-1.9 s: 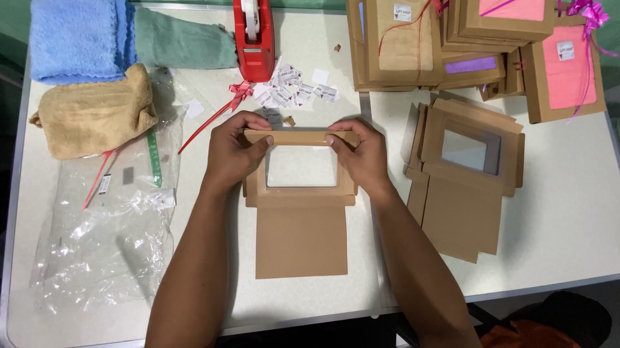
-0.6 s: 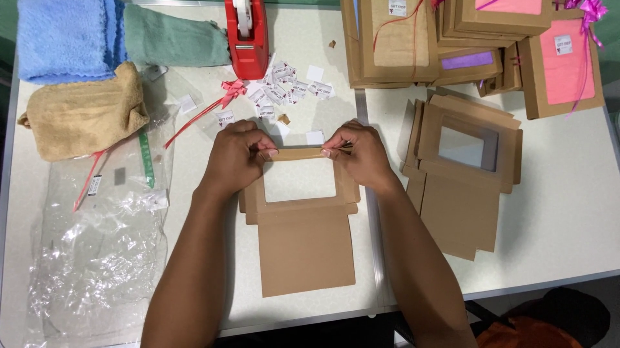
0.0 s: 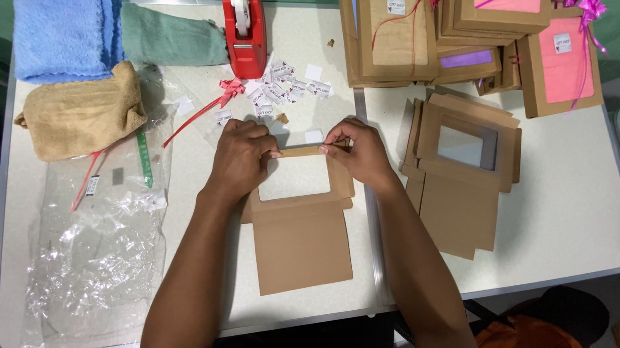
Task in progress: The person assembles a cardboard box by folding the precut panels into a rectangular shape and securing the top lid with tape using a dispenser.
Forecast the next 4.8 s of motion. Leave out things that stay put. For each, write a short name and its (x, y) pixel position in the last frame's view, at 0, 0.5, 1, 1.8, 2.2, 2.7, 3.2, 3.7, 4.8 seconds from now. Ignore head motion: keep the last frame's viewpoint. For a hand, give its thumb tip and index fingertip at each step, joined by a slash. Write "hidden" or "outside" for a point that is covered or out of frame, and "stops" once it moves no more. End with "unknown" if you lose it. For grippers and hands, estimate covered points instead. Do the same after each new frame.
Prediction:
brown cardboard window box: (298, 213) (293, 214) (302, 217) (307, 209) (305, 206) (303, 200) (304, 199) (301, 199) (305, 206)
left hand: (275, 147)/(273, 156) (287, 152)/(281, 156) (294, 156)/(291, 160) (284, 144)/(272, 150) (278, 143)/(268, 149) (267, 135)/(261, 142) (263, 131)/(257, 140) (260, 126)/(261, 126) (247, 122)/(258, 120)
right hand: (324, 150)/(326, 143) (322, 153)/(326, 149) (303, 157)/(302, 155) (320, 142)/(319, 142) (327, 138)/(328, 135) (334, 132)/(332, 127) (338, 126)/(335, 124) (339, 142)/(329, 113) (354, 123)/(351, 104)

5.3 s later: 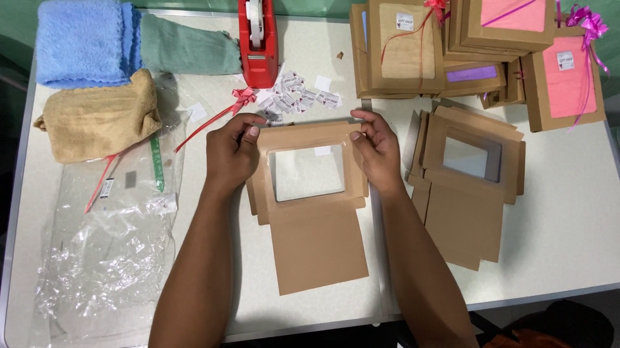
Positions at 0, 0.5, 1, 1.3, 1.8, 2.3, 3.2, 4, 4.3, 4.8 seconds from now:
left hand: (249, 128)/(262, 123) (240, 122)/(247, 111) (241, 121)/(241, 108) (239, 121)/(239, 107) (240, 122)/(240, 108) (239, 123)/(239, 108) (241, 124)/(240, 108) stops
right hand: (357, 134)/(358, 114) (362, 134)/(362, 110) (363, 126)/(359, 114) (367, 125)/(361, 111) (356, 132)/(360, 112) (359, 134)/(360, 111) (359, 135)/(359, 112) (357, 135)/(358, 112) (357, 133)/(358, 111) (356, 130)/(357, 123)

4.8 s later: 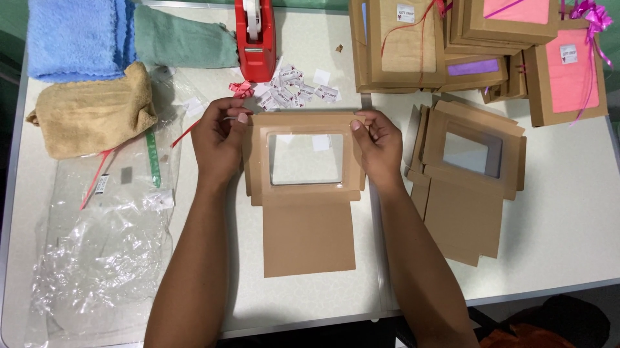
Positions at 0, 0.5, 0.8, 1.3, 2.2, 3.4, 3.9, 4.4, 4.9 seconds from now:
left hand: (242, 116)/(242, 102) (252, 123)/(247, 109) (251, 121)/(245, 106) (245, 119)/(246, 104) (257, 120)/(255, 132) (251, 114)/(251, 125) stops
right hand: (357, 123)/(357, 117) (357, 125)/(365, 123) (357, 127)/(366, 124) (368, 123)/(374, 110) (376, 120)/(376, 109) (366, 128)/(358, 123) (367, 150)/(364, 109) (376, 134)/(365, 110) (367, 128)/(358, 110)

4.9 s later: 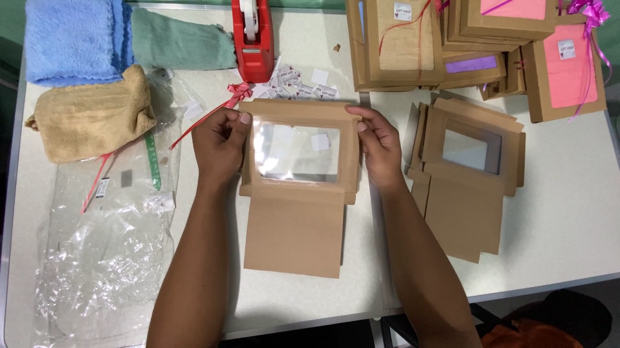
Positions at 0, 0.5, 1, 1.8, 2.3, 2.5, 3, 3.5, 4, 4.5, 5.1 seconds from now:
brown cardboard window box: (297, 189) (295, 186) (294, 184) (293, 178) (293, 170) (293, 166) (297, 162) (299, 155) (306, 143) (303, 136) (298, 126)
left hand: (244, 114)/(246, 124) (240, 112)/(242, 123) (235, 110)/(239, 121) (227, 109)/(232, 118) (223, 106)/(227, 116) (220, 106)/(225, 116) (213, 103)/(226, 115) (236, 113)/(236, 128) (248, 119)/(249, 126) (239, 114)/(244, 122) (236, 111)/(240, 116)
right hand: (362, 125)/(353, 108) (360, 124)/(367, 102) (355, 126)/(372, 93) (355, 129)/(363, 98) (347, 132)/(354, 98) (344, 135)/(350, 101) (347, 132)/(354, 97) (356, 128)/(357, 99) (362, 123)/(362, 100) (361, 128)/(359, 104) (367, 135)/(362, 103)

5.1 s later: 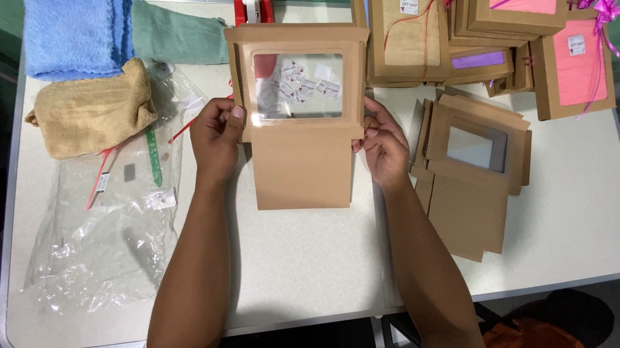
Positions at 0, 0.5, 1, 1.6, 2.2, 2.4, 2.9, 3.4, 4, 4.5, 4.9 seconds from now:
brown cardboard window box: (300, 122) (300, 122) (301, 124) (305, 119) (301, 123) (297, 119) (290, 117) (290, 119) (292, 111) (301, 95) (304, 93)
left hand: (238, 107)/(242, 111) (235, 109)/(240, 110) (234, 113)/(247, 114) (256, 131)/(260, 102) (263, 135)/(262, 121) (265, 142)/(263, 118) (241, 127)/(245, 96) (239, 124)/(241, 100) (240, 127)/(240, 108) (247, 136)/(251, 118) (248, 140)/(257, 113)
right hand: (370, 131)/(366, 99) (367, 132)/(358, 100) (346, 134)/(349, 98) (348, 130)/(354, 96) (342, 136)/(350, 102) (340, 140)/(350, 101) (348, 140)/(345, 107) (324, 159)/(323, 128) (324, 151)/(325, 142) (341, 127)/(342, 147) (342, 127)/(343, 133)

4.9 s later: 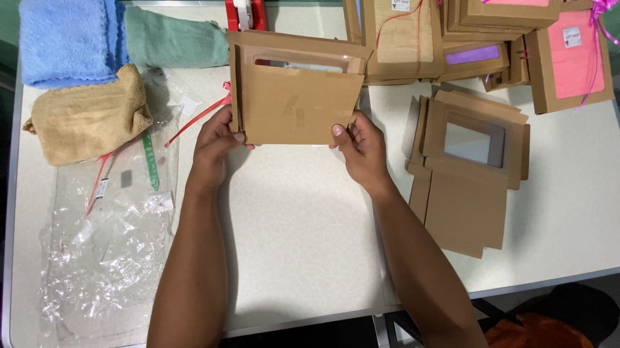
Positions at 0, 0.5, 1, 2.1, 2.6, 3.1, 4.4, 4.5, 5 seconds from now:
brown cardboard window box: (296, 93) (293, 94) (291, 94) (290, 86) (296, 88) (307, 90) (323, 91) (322, 92) (326, 96)
left hand: (243, 141)/(251, 114) (264, 137)/(254, 109) (270, 145)/(259, 115) (280, 149)/(270, 123) (292, 149)/(287, 136) (294, 148)/(294, 147) (274, 145)/(287, 133) (274, 145)/(288, 134) (291, 152)/(291, 141)
right hand: (336, 126)/(337, 132) (334, 130)/(371, 85) (330, 134)/(343, 98) (336, 132)/(328, 143) (324, 137)/(316, 150) (310, 150)/(310, 153) (347, 134)/(346, 123) (346, 129)/(347, 117) (346, 130)/(348, 123)

